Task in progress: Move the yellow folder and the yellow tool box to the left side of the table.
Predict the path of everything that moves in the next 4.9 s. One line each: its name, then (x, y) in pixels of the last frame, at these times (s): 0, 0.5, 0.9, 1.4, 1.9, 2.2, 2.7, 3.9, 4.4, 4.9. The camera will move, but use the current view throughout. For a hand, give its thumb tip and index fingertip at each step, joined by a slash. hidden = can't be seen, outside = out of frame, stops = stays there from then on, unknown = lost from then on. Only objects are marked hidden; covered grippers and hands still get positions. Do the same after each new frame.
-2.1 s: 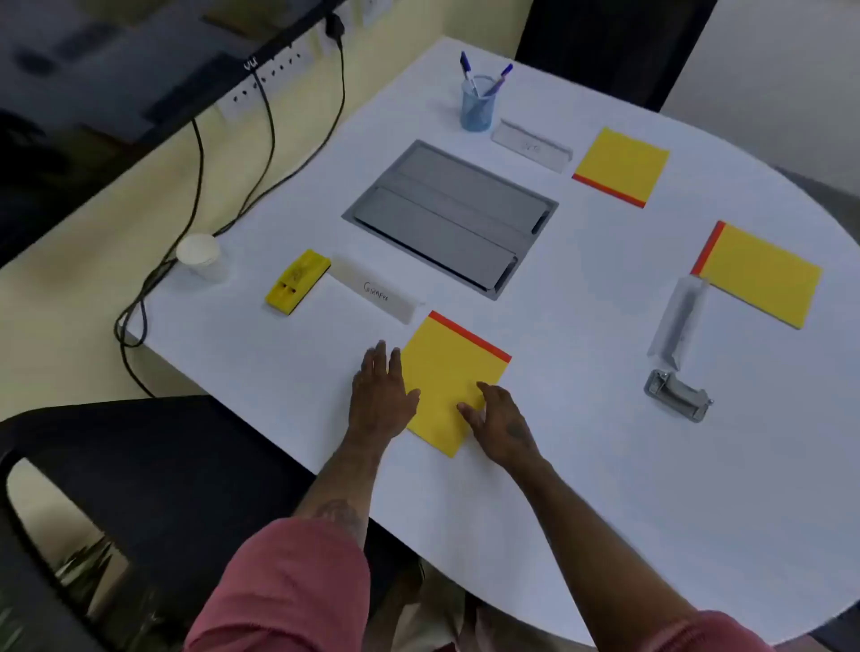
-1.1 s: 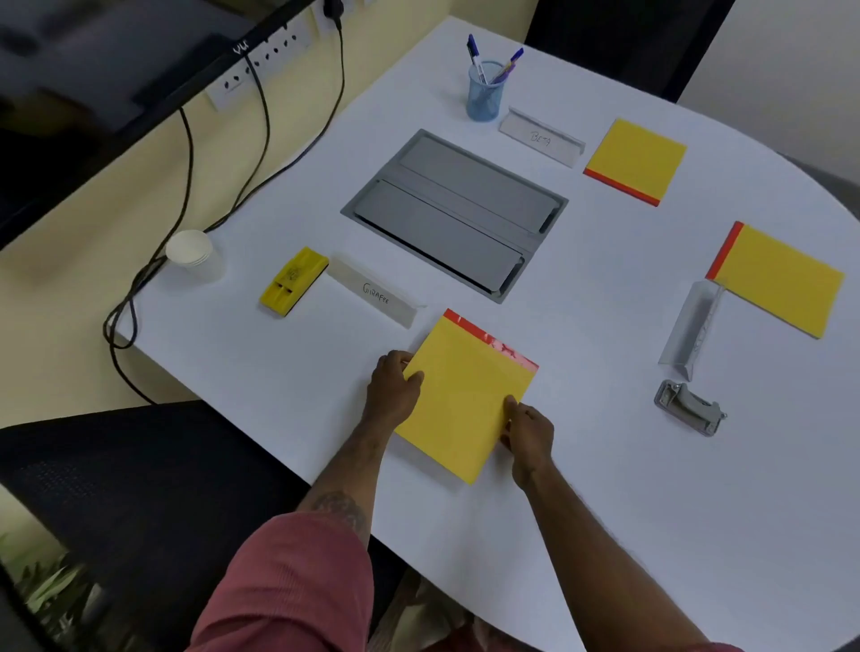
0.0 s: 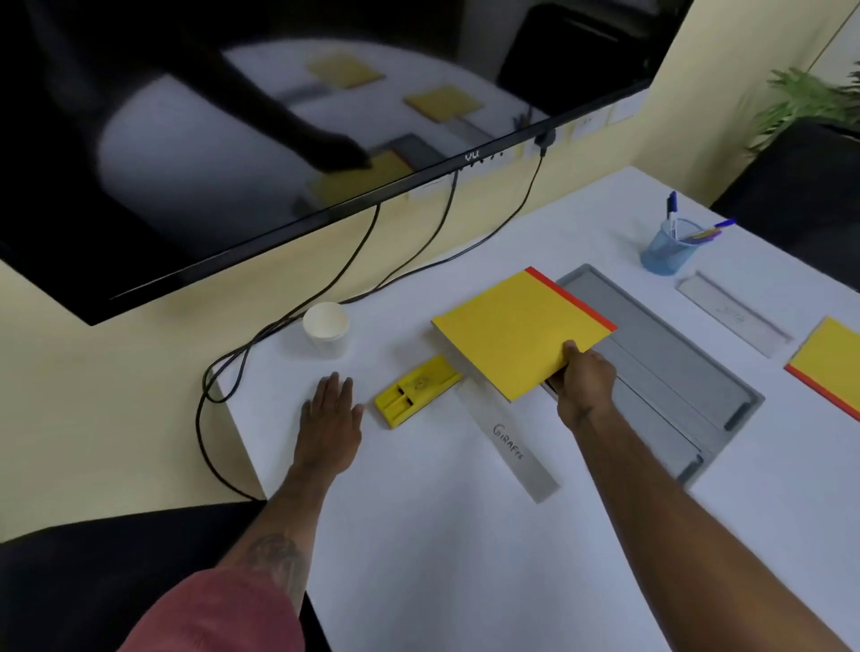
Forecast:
yellow folder with red spine: (523, 332) (467, 304) (438, 308) stops
small yellow tool box: (418, 390) (418, 390) (418, 390) (418, 390) (418, 390) (407, 398) (493, 292) (488, 268) (496, 275) (496, 275)
left hand: (356, 409)/(343, 382) (360, 408)/(340, 384) (360, 408)/(340, 385) (361, 409)/(341, 384) (361, 408)/(341, 386) (361, 408)/(341, 384) (417, 379)/(398, 358) (435, 366)/(413, 341) (435, 370)/(414, 347) (495, 399)/(467, 362)
right hand: (568, 348)/(565, 354) (499, 308)/(494, 309) (471, 325)/(469, 329) (472, 321)/(481, 326) (426, 372)/(419, 342) (430, 406)/(405, 367) (499, 308)/(511, 273) (488, 281)/(506, 266) (529, 307)/(549, 284) (581, 394)/(604, 356)

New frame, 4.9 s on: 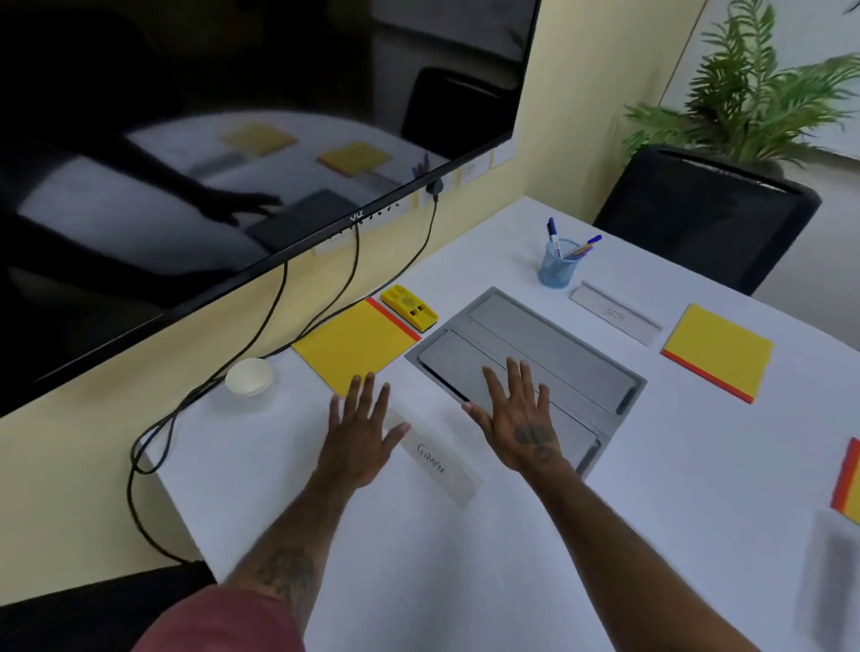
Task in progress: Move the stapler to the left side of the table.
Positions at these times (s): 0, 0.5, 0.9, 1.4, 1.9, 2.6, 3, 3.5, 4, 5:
grey metal stapler: hidden outside outside outside outside outside outside outside (619, 574) (413, 378)
left hand: (403, 421)/(381, 393) (518, 495)/(487, 430) outside/(703, 548) outside outside outside outside outside/(807, 601) (602, 537)/(583, 501) (359, 385)/(341, 364)
right hand: (469, 404)/(490, 368) (598, 536)/(614, 468) outside outside outside outside outside outside (650, 633)/(634, 579) (409, 392)/(419, 373)

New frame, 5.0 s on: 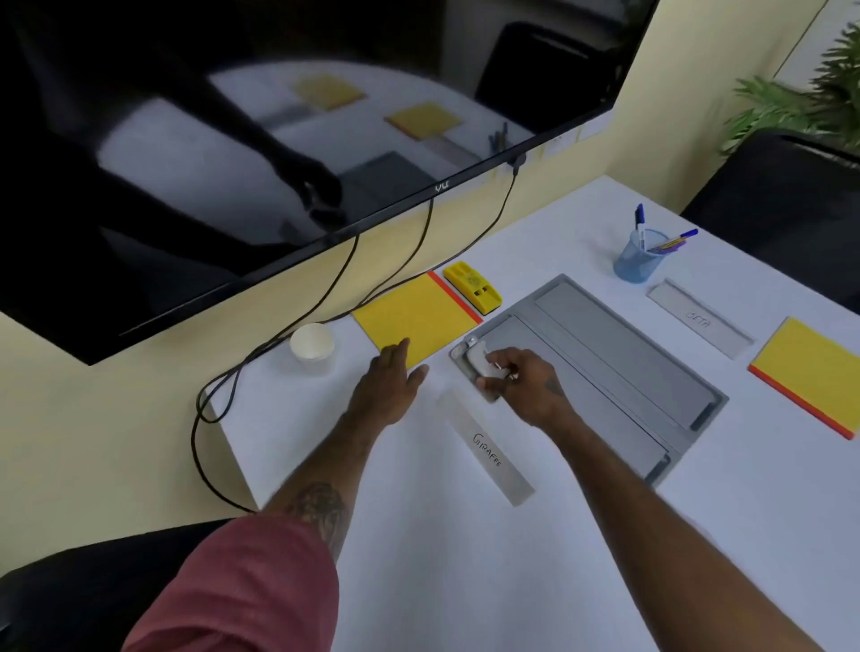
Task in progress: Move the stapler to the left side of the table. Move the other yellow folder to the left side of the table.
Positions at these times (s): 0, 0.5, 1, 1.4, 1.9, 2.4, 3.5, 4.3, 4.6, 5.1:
grey metal stapler: (482, 366) (502, 300) (504, 264) (493, 270) stops
left hand: (424, 365)/(405, 339) (424, 369)/(403, 348) (421, 370)/(401, 339) (421, 371)/(402, 343) (422, 371)/(402, 342) (425, 370)/(398, 341) outside/(809, 499) outside outside outside
right hand: (479, 380)/(490, 361) (501, 309)/(510, 300) (500, 267)/(512, 259) (489, 274)/(501, 267) (496, 261)/(508, 257) (501, 324)/(524, 296) outside outside outside outside

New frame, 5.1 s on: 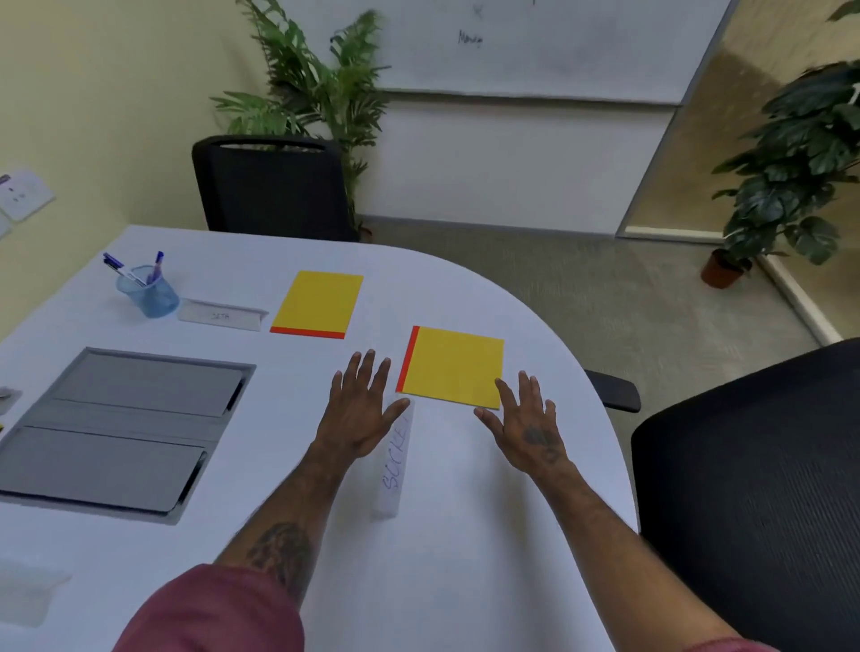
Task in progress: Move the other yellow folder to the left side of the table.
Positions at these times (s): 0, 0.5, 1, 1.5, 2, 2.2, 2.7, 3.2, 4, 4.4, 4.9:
yellow folder with red spine: (451, 366) (451, 366) (455, 360) (438, 345) (286, 433) (213, 466) (4, 548) outside outside outside outside
left hand: (405, 397)/(382, 355) (433, 371)/(404, 364) (420, 357)/(405, 349) (392, 329)/(396, 317) (179, 370)/(183, 366) (30, 422)/(70, 413) outside outside outside outside outside
right hand: (481, 406)/(501, 382) (475, 384)/(494, 371) (488, 373)/(500, 371) (482, 350)/(496, 344) (334, 383)/(332, 384) (250, 418)/(248, 413) (52, 499)/(43, 501) outside outside outside outside

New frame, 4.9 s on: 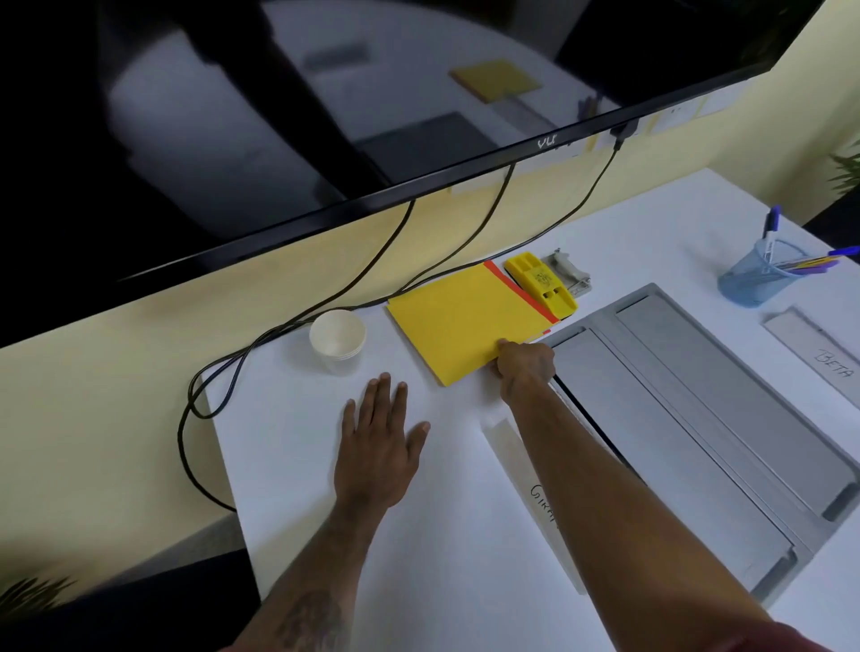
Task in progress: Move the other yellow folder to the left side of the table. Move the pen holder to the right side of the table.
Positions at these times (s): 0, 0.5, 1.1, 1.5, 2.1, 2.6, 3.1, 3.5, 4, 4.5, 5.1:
left hand: (419, 423)/(394, 387) (419, 425)/(396, 388) (422, 429)/(394, 399) (474, 467)/(437, 397) outside/(674, 500) unknown
right hand: (497, 340)/(505, 350) (507, 348)/(520, 353) (494, 379)/(516, 356) (549, 449)/(574, 387) outside unknown

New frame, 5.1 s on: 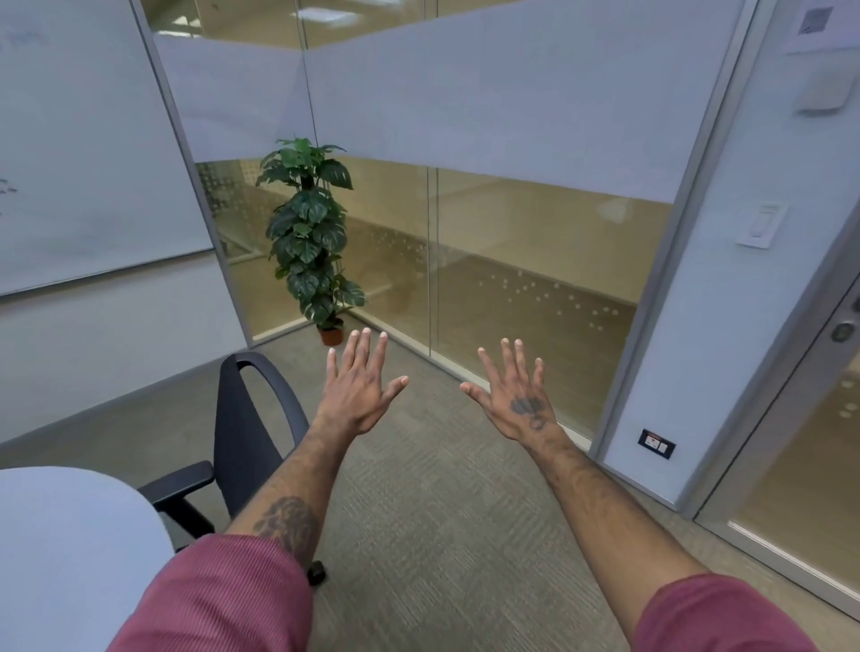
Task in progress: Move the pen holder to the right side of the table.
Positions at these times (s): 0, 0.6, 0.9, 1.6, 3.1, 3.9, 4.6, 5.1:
left hand: (404, 374)/(380, 331) (405, 315)/(382, 288) (404, 296)/(378, 274) (340, 282)/(310, 267) (176, 269)/(141, 262) (38, 278)/outside outside outside
right hand: (467, 381)/(486, 347) (449, 311)/(459, 291) (437, 291)/(439, 274) (371, 269)/(368, 256) (197, 256)/(185, 249) (63, 267)/(49, 263) outside outside

